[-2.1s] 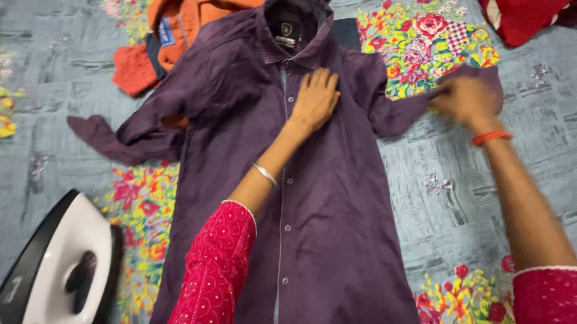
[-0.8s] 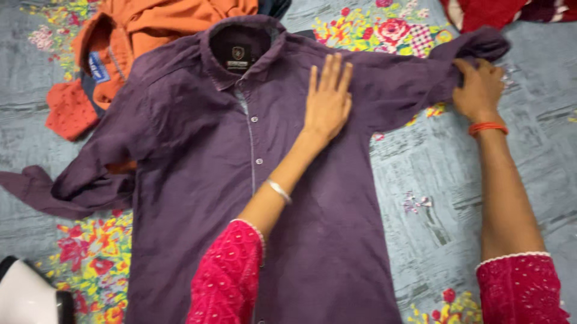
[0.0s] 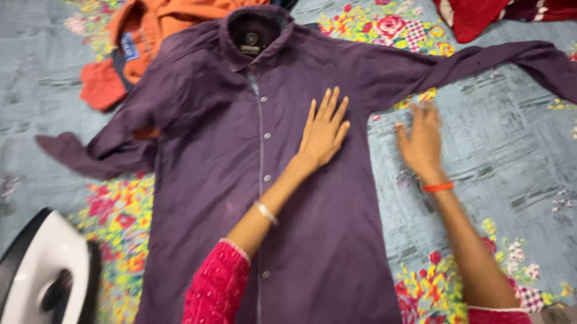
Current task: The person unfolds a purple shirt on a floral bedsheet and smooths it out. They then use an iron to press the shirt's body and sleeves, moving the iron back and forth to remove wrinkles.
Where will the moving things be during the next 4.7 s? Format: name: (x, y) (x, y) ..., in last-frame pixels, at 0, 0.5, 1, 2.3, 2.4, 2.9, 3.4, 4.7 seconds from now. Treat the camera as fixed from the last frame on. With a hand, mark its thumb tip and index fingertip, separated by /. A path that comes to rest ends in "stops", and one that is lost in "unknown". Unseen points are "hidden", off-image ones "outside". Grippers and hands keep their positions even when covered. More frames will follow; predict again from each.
purple button-up shirt: (267, 180) (266, 186) (265, 179) (259, 194) (257, 198) (257, 198) (257, 198) (258, 192)
pile of orange and navy clothes: (167, 22) (167, 22) (167, 22) (167, 22) (167, 22) (194, 46) (96, 36) (24, 99)
left hand: (346, 125)/(343, 97) (175, 239)/(150, 226) (149, 228)/(155, 231) (144, 190)/(125, 178) (147, 157)/(125, 140) (188, 97)/(152, 69) (46, 42)/(50, 33) (171, 128)/(154, 117)
right hand: (401, 127)/(416, 106) (357, 202)/(373, 182) (361, 207)/(374, 195) (297, 162)/(299, 139) (277, 137)/(279, 114) (235, 46)/(255, 21) (128, 15)/(129, 16) (299, 76)/(309, 61)

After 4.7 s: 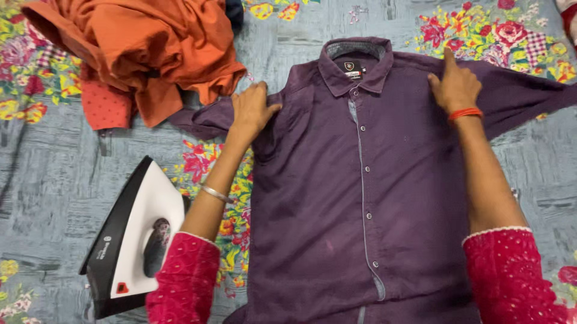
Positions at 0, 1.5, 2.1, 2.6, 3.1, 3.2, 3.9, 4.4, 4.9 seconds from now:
purple button-up shirt: (366, 193) (357, 168) (363, 174) (376, 177) (371, 180) (369, 178) (366, 185) (362, 181) (361, 177)
left hand: (277, 103)/(263, 89) (286, 45)/(285, 22) (377, 219)/(368, 184) (381, 249)/(371, 214) (267, 254)/(235, 242) (264, 265)/(239, 249) (256, 112)/(240, 125) (229, 95)/(214, 97) (286, 85)/(284, 71)
right hand: (430, 72)/(448, 56) (411, 50)/(423, 26) (469, 211)/(499, 196) (503, 258)/(515, 253) (499, 280)/(501, 270) (504, 282)/(508, 272) (305, 212)/(313, 182) (293, 198)/(301, 170) (371, 122)/(373, 109)

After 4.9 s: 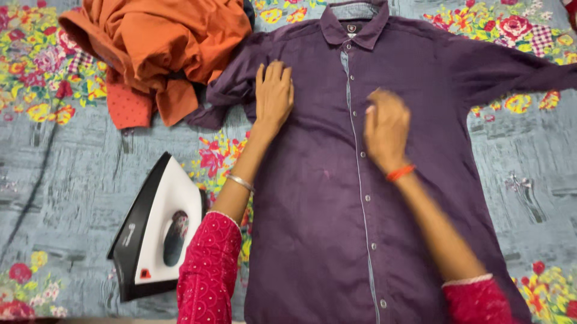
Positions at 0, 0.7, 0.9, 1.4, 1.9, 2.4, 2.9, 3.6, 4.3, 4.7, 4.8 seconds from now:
white and black electric iron: (160, 232) (160, 232) (160, 232) (160, 232) (160, 232) (181, 224) (328, 230) (466, 156) (401, 89) (398, 94) (397, 84)
left hand: (291, 82)/(289, 69) (277, 62)/(278, 41) (296, 67)/(290, 43) (294, 159)/(278, 132) (207, 245)/(181, 229) (219, 249)/(200, 230) (350, 293)/(346, 269) (362, 142)/(353, 116) (357, 91)/(352, 65) (353, 85)/(351, 61) (353, 86)/(351, 62)
right hand: (369, 111)/(371, 99) (394, 58)/(408, 36) (390, 78)/(401, 53) (333, 151)/(337, 128) (221, 228)/(218, 218) (215, 224)/(213, 226) (364, 219)/(358, 217) (464, 133)/(485, 89) (399, 65)/(408, 30) (395, 74)/(404, 37) (394, 61)/(402, 23)

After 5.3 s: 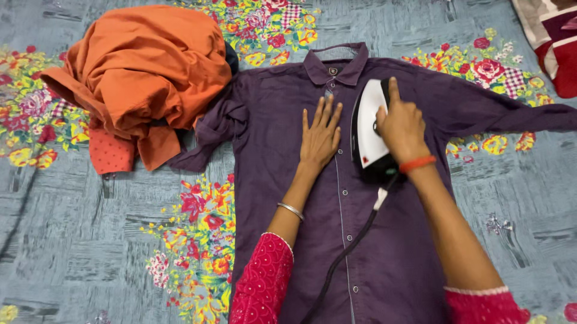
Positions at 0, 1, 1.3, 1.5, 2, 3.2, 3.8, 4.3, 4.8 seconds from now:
white and black electric iron: (380, 129) (395, 130) (400, 128) (403, 136) (404, 140) (409, 235) (407, 216) (421, 216) (434, 219)
left hand: (338, 130)/(340, 106) (340, 128)/(339, 106) (339, 130)/(339, 108) (339, 130)/(340, 108) (339, 131)/(340, 109) (351, 218)/(351, 196) (359, 217)/(357, 190) (359, 217)/(356, 190) (376, 223)/(371, 196)
right hand: (381, 109)/(396, 77) (402, 107)/(420, 76) (406, 110)/(421, 79) (408, 113)/(424, 81) (411, 117)/(427, 86) (403, 203)/(411, 168) (402, 185)/(416, 151) (420, 185)/(434, 152) (439, 187)/(455, 157)

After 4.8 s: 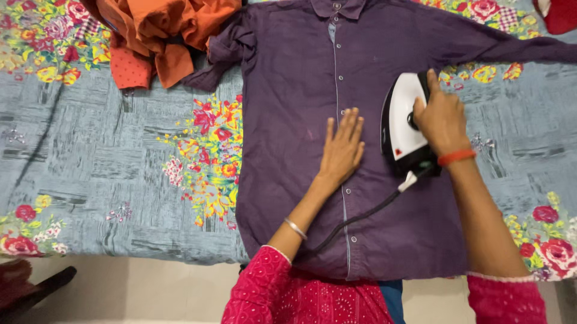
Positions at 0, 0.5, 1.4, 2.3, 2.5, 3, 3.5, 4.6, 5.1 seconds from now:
white and black electric iron: (409, 124) (427, 122) (438, 168) (426, 163) (417, 181) (403, 185) (387, 170) (377, 165) (369, 155)
left hand: (361, 144)/(357, 118) (368, 154)/(363, 124) (369, 155)/(364, 126) (368, 152)/(362, 122) (370, 151)/(362, 123) (342, 133)/(344, 113) (321, 126)/(332, 111) (324, 129)/(326, 112) (322, 128)/(327, 112)
right hand: (417, 100)/(434, 70) (436, 101)/(455, 70) (443, 148)/(459, 115) (427, 144)/(442, 111) (420, 162)/(434, 129) (402, 169)/(415, 133) (383, 155)/(393, 119) (374, 155)/(383, 120) (366, 138)/(372, 106)

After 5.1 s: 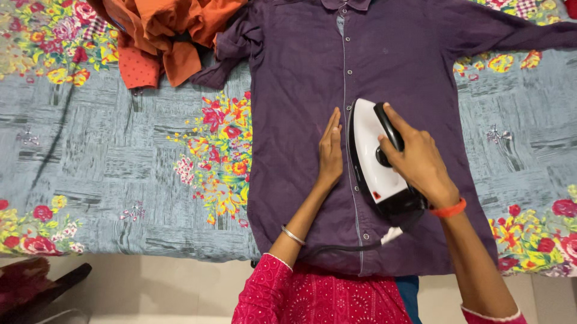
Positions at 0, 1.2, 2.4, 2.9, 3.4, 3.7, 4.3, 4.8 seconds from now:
white and black electric iron: (383, 156) (410, 174) (459, 207) (469, 209) (469, 203) (474, 219) (478, 237) (381, 195)
left hand: (333, 127)/(338, 110) (357, 149)/(363, 127) (362, 153)/(363, 128) (417, 213)/(412, 174) (420, 243)/(409, 183) (412, 256)/(406, 188) (397, 217)/(381, 166) (308, 167)/(290, 142)
right hand: (381, 139)/(387, 104) (411, 155)/(421, 120) (466, 187)/(480, 152) (477, 194)/(494, 160) (477, 188)/(494, 154) (480, 203)/(498, 169) (478, 222)/(496, 186) (382, 179)/(391, 139)

